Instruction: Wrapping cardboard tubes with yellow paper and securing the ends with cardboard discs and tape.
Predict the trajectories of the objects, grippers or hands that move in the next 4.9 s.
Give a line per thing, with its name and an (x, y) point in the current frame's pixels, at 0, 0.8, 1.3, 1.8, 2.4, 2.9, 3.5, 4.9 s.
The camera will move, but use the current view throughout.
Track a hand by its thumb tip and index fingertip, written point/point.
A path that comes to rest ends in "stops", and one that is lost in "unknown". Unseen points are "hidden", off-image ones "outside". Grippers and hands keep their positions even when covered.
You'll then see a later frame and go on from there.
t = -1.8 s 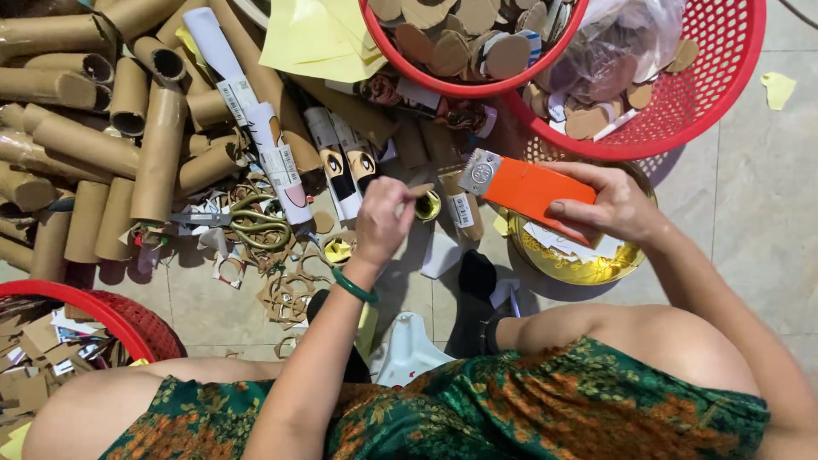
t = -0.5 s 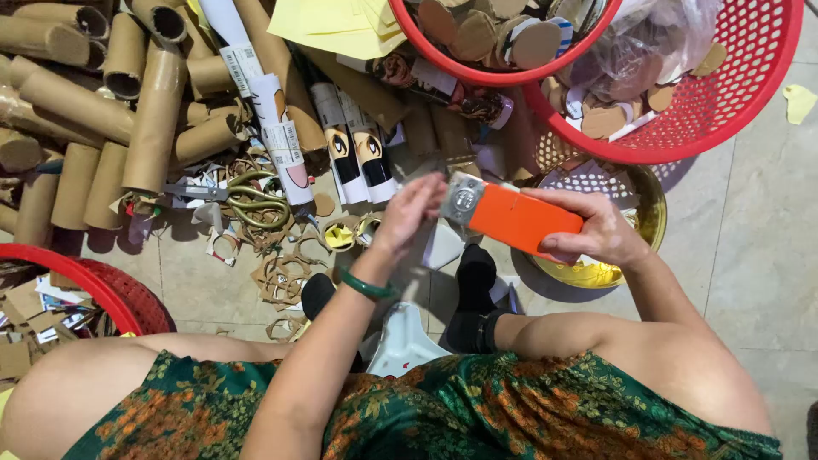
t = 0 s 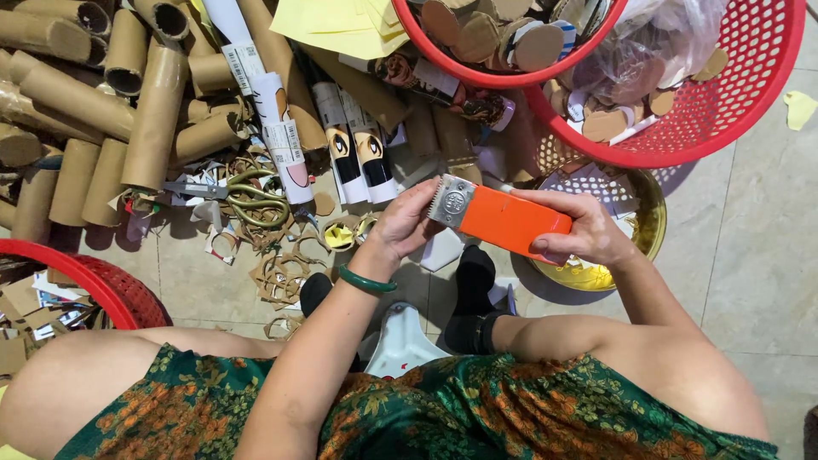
orange tape dispenser: (504, 218) (542, 233) (488, 220) (497, 209) (548, 258) (522, 217) (555, 234) (529, 220)
brown cardboard disc: hidden (432, 194) (432, 194) (431, 193) (437, 190) (442, 186) (440, 192) (420, 163)
left hand: (435, 180)/(454, 182) (390, 169)/(391, 170) (420, 177)/(412, 170) (439, 208)/(426, 174) (433, 192)/(455, 172) (435, 178)/(435, 145) (402, 163)/(406, 167) (437, 164)/(433, 161)
right hand: (536, 246)/(517, 197) (566, 256)/(548, 210) (496, 243)/(492, 201) (491, 250)/(483, 210) (561, 272)/(546, 233) (546, 243)/(536, 199) (577, 257)/(561, 213) (537, 248)/(532, 200)

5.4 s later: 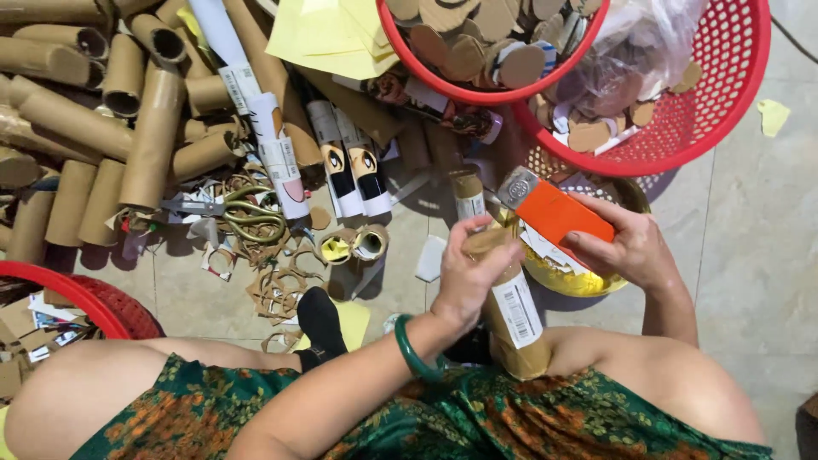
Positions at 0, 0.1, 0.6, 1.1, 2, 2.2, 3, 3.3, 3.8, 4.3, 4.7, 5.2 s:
orange tape dispenser: (557, 215) (562, 209) (566, 213) (561, 216) (539, 223) (538, 219) (520, 234) (496, 240) (534, 249) (480, 225) (479, 231) (498, 222)
cardboard tube with barcode label: (510, 304) (526, 299) (443, 232) stops
cardboard tube with barcode label: (368, 252) (368, 252) (368, 252) (368, 252) (368, 252) (368, 252) (368, 252) (368, 252) (368, 252) (368, 252) (418, 235) (415, 233)
brown cardboard disc: (488, 241) (521, 234) (450, 187) (450, 187) (450, 187) (450, 187) (450, 187) (450, 187) (450, 187) hidden hidden hidden
brown cardboard disc: hidden hidden hidden hidden hidden (436, 151) (426, 216) stops
left hand: (520, 257)/(508, 235) (541, 291)/(535, 270) (414, 258)/(405, 209) (425, 225)/(431, 202) (426, 75)/(427, 49) (419, 145)/(417, 135) (415, 210)/(410, 200) (433, 192)/(448, 201) (397, 193)/(402, 199) (407, 201)/(407, 201) (449, 218)/(417, 189) (435, 222)/(440, 177)
right hand: (574, 239)/(576, 199) (578, 237)/(583, 198) (584, 237)/(589, 199) (579, 236)/(583, 199) (561, 250)/(562, 208) (558, 248)/(557, 207) (540, 257)/(536, 217) (525, 271)/(513, 222) (560, 273)/(540, 225) (492, 253)/(484, 209) (491, 259)/(483, 214) (511, 252)/(505, 208)

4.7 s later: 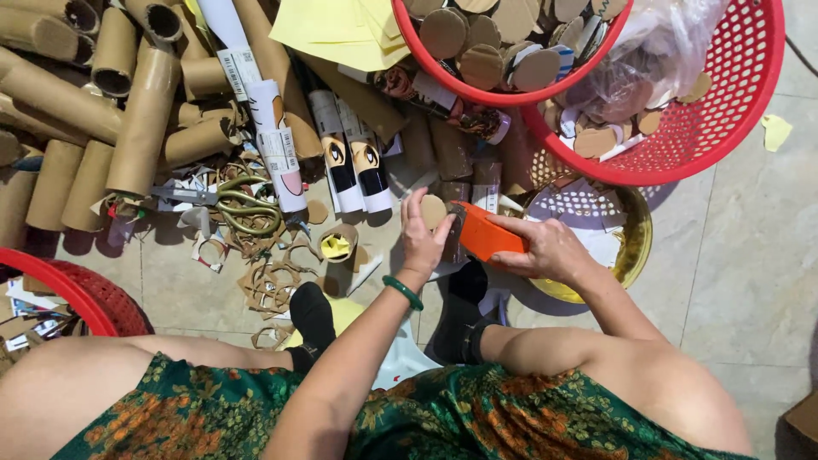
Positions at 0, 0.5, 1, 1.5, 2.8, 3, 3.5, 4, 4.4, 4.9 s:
orange tape dispenser: (486, 233) (506, 225) (496, 228) (536, 258) (478, 233) (502, 229) (541, 221) (565, 216) (552, 219) (549, 230)
cardboard tube with barcode label: (424, 233) (420, 230) (421, 231) (422, 233) (428, 220) (426, 212) (530, 319) (458, 228) (497, 232) (497, 232)
brown cardboard disc: (431, 211) (431, 210) (431, 208) (431, 207) (435, 197) (429, 188) (525, 241) (459, 177) (478, 186) hidden
left hand: (453, 217)/(423, 186) (439, 221)/(448, 176) (434, 195)/(447, 189) (410, 197)/(415, 201) (447, 196)/(439, 186) (438, 186)/(433, 179) (537, 271)/(529, 244) (445, 228)/(416, 192) (398, 224)/(400, 207) (463, 172)/(451, 142)
right hand: (496, 261)/(490, 216) (516, 255)/(513, 211) (524, 253)/(510, 206) (563, 283)/(545, 235) (484, 262)/(482, 221) (497, 261)/(495, 219) (549, 254)/(554, 206) (577, 242)/(587, 201) (564, 242)/(572, 205) (557, 263)/(562, 223)

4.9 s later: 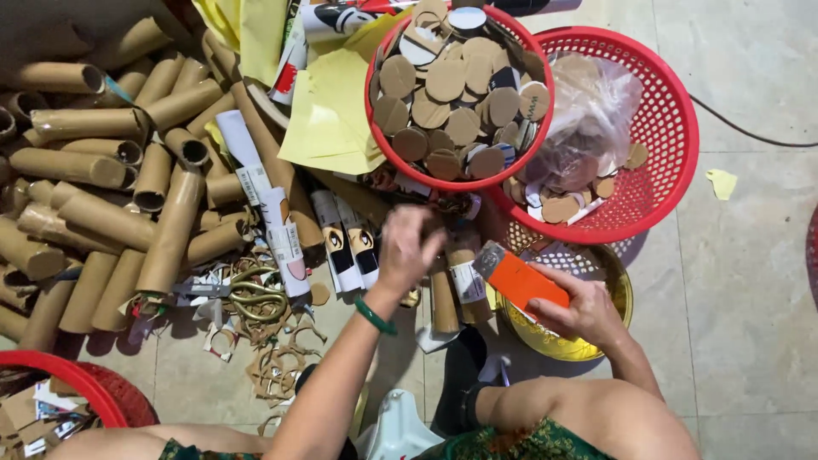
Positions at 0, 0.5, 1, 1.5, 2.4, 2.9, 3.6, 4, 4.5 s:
orange tape dispenser: (521, 281) (517, 287) (507, 291) (502, 280) (484, 284) (467, 300) (449, 302) (448, 302) (467, 290)
brown cardboard disc: (409, 144) (414, 150) (421, 147) (407, 260) (409, 289) (406, 287) (406, 287) (403, 289) (405, 282)
left hand: (440, 239)/(426, 216) (412, 155)/(400, 135) (426, 162)/(406, 134) (414, 273)/(399, 245) (408, 284)/(399, 263) (400, 271)/(404, 270) (391, 277)/(385, 278) (425, 291)/(398, 270) (406, 301)/(411, 259)
right hand: (535, 311)/(532, 274) (530, 312)/(529, 274) (523, 316)/(521, 277) (519, 301)/(517, 265) (509, 305)/(499, 267) (502, 322)/(483, 279) (464, 325)/(450, 286) (461, 325)/(447, 285) (477, 317)/(458, 280)

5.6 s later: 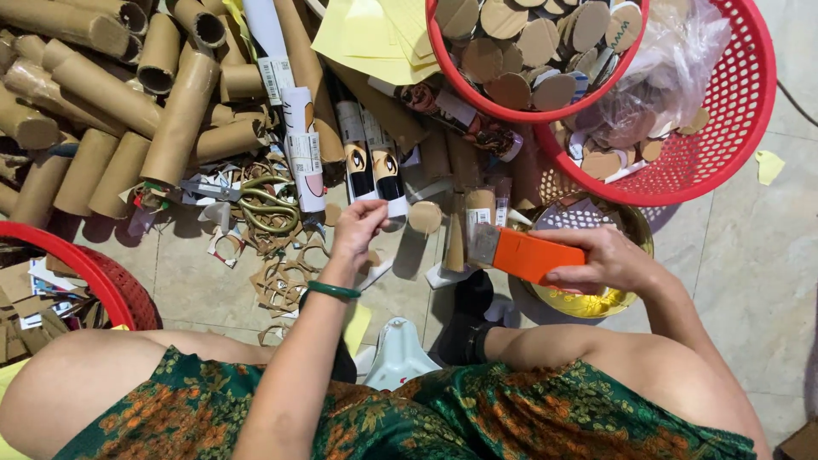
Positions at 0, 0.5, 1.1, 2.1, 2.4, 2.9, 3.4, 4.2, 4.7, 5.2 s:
orange tape dispenser: (527, 254) (483, 240) (502, 225) (581, 238) (581, 238) (581, 238) (581, 238) (574, 236) (576, 233) (569, 215)
cardboard tube with yellow paper inside: (415, 243) (424, 246) (430, 229) (497, 248) (482, 226) (484, 231) (462, 241) (440, 251) stops
brown cardboard disc: (424, 217) (435, 221) (437, 206) (465, 199) (461, 188) hidden hidden hidden hidden hidden
left hand: (387, 208)/(387, 203) (416, 208)/(410, 195) (446, 204)/(439, 195) (486, 203)/(482, 199) (497, 198)/(469, 176) (447, 168)/(447, 161) (424, 211)/(419, 214) (442, 174)/(441, 169) (516, 97)/(513, 81) (470, 82)/(469, 85)
right hand: (546, 277)/(529, 232) (488, 264)/(484, 224) (486, 270)/(478, 233) (529, 250)/(547, 210) (483, 276)/(484, 232) (503, 242)/(477, 237) (458, 250)/(462, 209) (537, 263)/(585, 216) (545, 263)/(582, 218) (550, 251)/(581, 199)

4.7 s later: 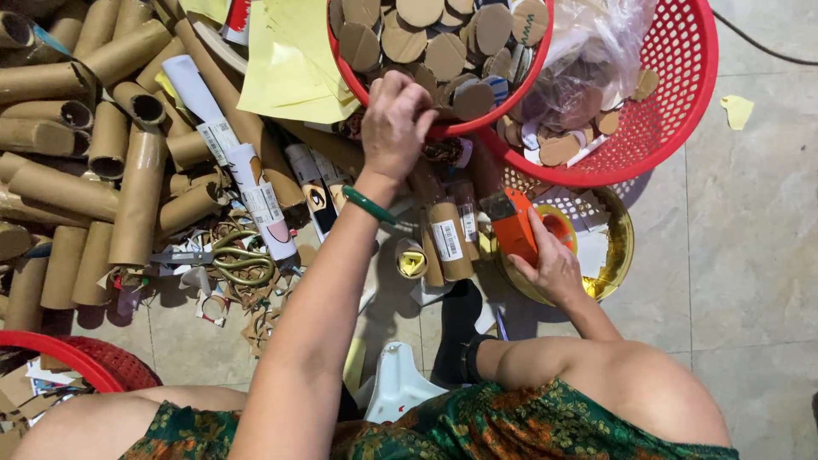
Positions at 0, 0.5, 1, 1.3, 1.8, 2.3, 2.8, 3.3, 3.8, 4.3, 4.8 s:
orange tape dispenser: (521, 227) (500, 216) (482, 225) (480, 224) (474, 227) (472, 235) (452, 268) (486, 269) (444, 257) (459, 237) (441, 256)
cardboard tube with yellow paper inside: (409, 273) (409, 273) (409, 273) (409, 273) (409, 273) (409, 273) (409, 273) (409, 273) (409, 273) (396, 266) (382, 270)
brown cardboard disc: hidden (410, 97) (373, 185) (376, 185) (409, 246) (412, 248) (408, 247) (405, 245) (405, 245) (402, 245) (385, 242)
left hand: (431, 112)/(421, 100) (391, 106)/(392, 108) (373, 194)/(382, 192) (370, 194)/(375, 192) (391, 241)/(388, 239) (392, 244)/(389, 242) (414, 234)/(422, 235) (370, 239)/(372, 243) (385, 239)/(383, 237) (413, 252)/(393, 224) (393, 250)/(378, 212)
right hand: (511, 258)/(534, 208) (504, 249)/(524, 191) (493, 256)/(503, 196) (492, 256)/(502, 196) (491, 260)/(496, 198) (494, 269)/(490, 206) (484, 292)/(456, 237) (511, 289)/(495, 246) (456, 272)/(454, 234) (458, 277)/(449, 235) (472, 273)/(453, 231)

